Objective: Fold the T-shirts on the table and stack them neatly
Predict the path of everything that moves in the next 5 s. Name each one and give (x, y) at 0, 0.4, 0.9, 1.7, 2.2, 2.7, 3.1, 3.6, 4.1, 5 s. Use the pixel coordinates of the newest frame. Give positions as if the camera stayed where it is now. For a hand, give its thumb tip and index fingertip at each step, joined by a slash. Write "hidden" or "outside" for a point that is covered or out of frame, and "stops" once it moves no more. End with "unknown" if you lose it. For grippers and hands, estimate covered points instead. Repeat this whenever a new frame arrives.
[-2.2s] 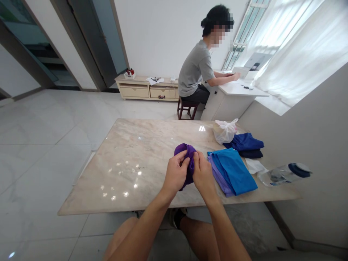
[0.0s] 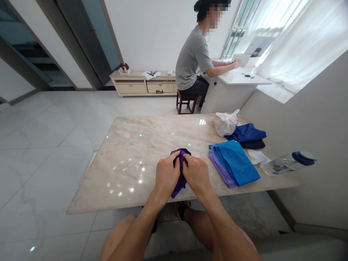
purple T-shirt with pink patterned sleeve: (181, 170) (180, 170) (182, 170) (171, 154) (169, 152) (154, 167) (148, 169) (151, 167) (177, 162) (168, 188)
left hand: (177, 158)/(183, 152) (176, 158)/(181, 151) (178, 157)/(184, 150) (119, 137)/(117, 136) (103, 139)/(99, 138) (63, 157)/(72, 151) (169, 167)/(169, 156) (168, 175)/(167, 169) (165, 156)/(165, 156) (149, 158)/(149, 152)
right hand: (185, 159)/(180, 162) (184, 160)/(180, 161) (186, 159)/(181, 159) (231, 143)/(231, 142) (235, 141)/(233, 144) (209, 147)/(206, 143) (197, 151)/(195, 150) (189, 167)/(187, 163) (219, 145)/(231, 130) (205, 148)/(213, 134)

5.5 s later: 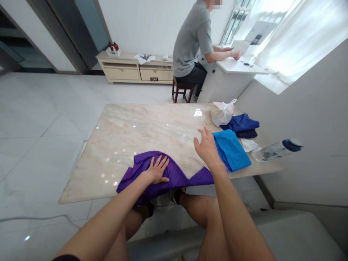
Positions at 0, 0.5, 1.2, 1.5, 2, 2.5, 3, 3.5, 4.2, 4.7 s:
purple T-shirt with pink patterned sleeve: (158, 178) (148, 172) (137, 172) (139, 175) (159, 162) (159, 163) (165, 171) (169, 177) (157, 165) (162, 169)
left hand: (168, 180)/(169, 159) (140, 147)/(128, 143) (158, 165)/(161, 148) (163, 155)/(165, 153) (154, 131)/(148, 135) (149, 128)/(147, 131) (171, 162)/(170, 147) (184, 173)/(184, 159) (109, 124)/(117, 123) (150, 157)/(149, 160)
right hand: (196, 138)/(197, 129) (196, 136)/(192, 134) (188, 140)/(185, 138) (185, 145)/(184, 141) (169, 158)/(168, 151) (171, 158)/(168, 158) (206, 130)/(200, 127) (195, 132)/(190, 132) (174, 158)/(177, 158) (194, 147)/(186, 143)

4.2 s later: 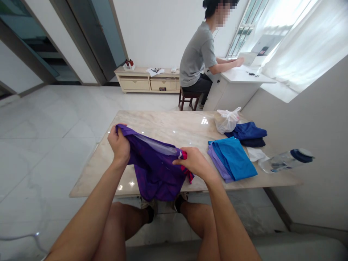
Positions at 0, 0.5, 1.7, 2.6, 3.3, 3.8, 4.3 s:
purple T-shirt with pink patterned sleeve: (158, 167) (163, 173) (157, 175) outside outside (114, 241) (132, 195)
left hand: (119, 127)/(125, 127) (153, 161)/(152, 163) (115, 153)/(112, 155) outside outside outside (33, 173)/(43, 171)
right hand: (174, 161)/(177, 161) (194, 152)/(186, 148) (207, 135)/(203, 139) (251, 257)/(233, 235) outside/(328, 227) (275, 192)/(267, 184) (240, 175)/(225, 167)

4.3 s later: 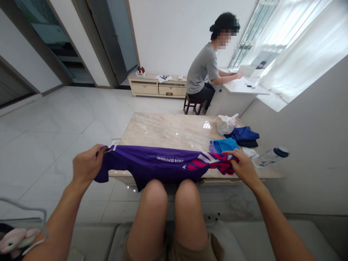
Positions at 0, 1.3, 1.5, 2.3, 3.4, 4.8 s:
purple T-shirt with pink patterned sleeve: (164, 163) (170, 156) (169, 157) (168, 151) (169, 154) (169, 154)
left hand: (104, 148)/(105, 148) (150, 147)/(150, 142) (154, 155)/(152, 148) (156, 134)/(153, 129) (151, 182)/(156, 180) (146, 182)/(149, 180)
right hand: (232, 158)/(222, 153) (193, 149)/(191, 144) (186, 154)/(187, 147) (182, 135)/(184, 130) (190, 181)/(183, 177) (197, 186)/(192, 183)

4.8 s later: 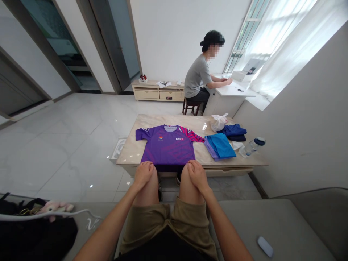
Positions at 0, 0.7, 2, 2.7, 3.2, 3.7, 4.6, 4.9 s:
left hand: (151, 165)/(154, 164) (151, 165)/(153, 164) (139, 165)/(138, 163) (159, 150)/(158, 142) (157, 153)/(156, 146) (163, 156)/(164, 148) (161, 151)/(161, 146) (161, 151)/(161, 146)
right hand: (190, 164)/(187, 163) (192, 165)/(188, 164) (204, 165)/(202, 166) (175, 149)/(178, 143) (180, 145)/(182, 147) (195, 144)/(196, 141) (196, 127)/(195, 125) (186, 128)/(186, 125)

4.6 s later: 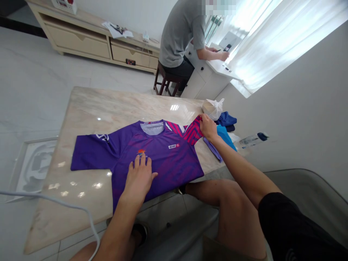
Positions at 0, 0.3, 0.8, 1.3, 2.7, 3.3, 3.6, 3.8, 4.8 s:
purple T-shirt with pink patterned sleeve: (154, 159) (155, 160) (155, 162) (157, 160) (155, 163) (158, 162) (165, 158) (163, 159) (153, 164)
left hand: (153, 171)/(149, 159) (153, 171)/(150, 160) (152, 172)/(149, 160) (151, 173)/(149, 161) (89, 151)/(66, 156) (100, 142)/(91, 141) (145, 136)/(139, 131) (142, 147)/(135, 142) (137, 170)/(136, 163)
right hand: (201, 121)/(198, 116) (190, 123)/(187, 117) (185, 129)/(182, 128) (166, 152)/(164, 144) (176, 160)/(174, 156) (177, 160)/(175, 156) (180, 160)/(176, 154) (180, 160)/(176, 154) (145, 148)/(147, 138)

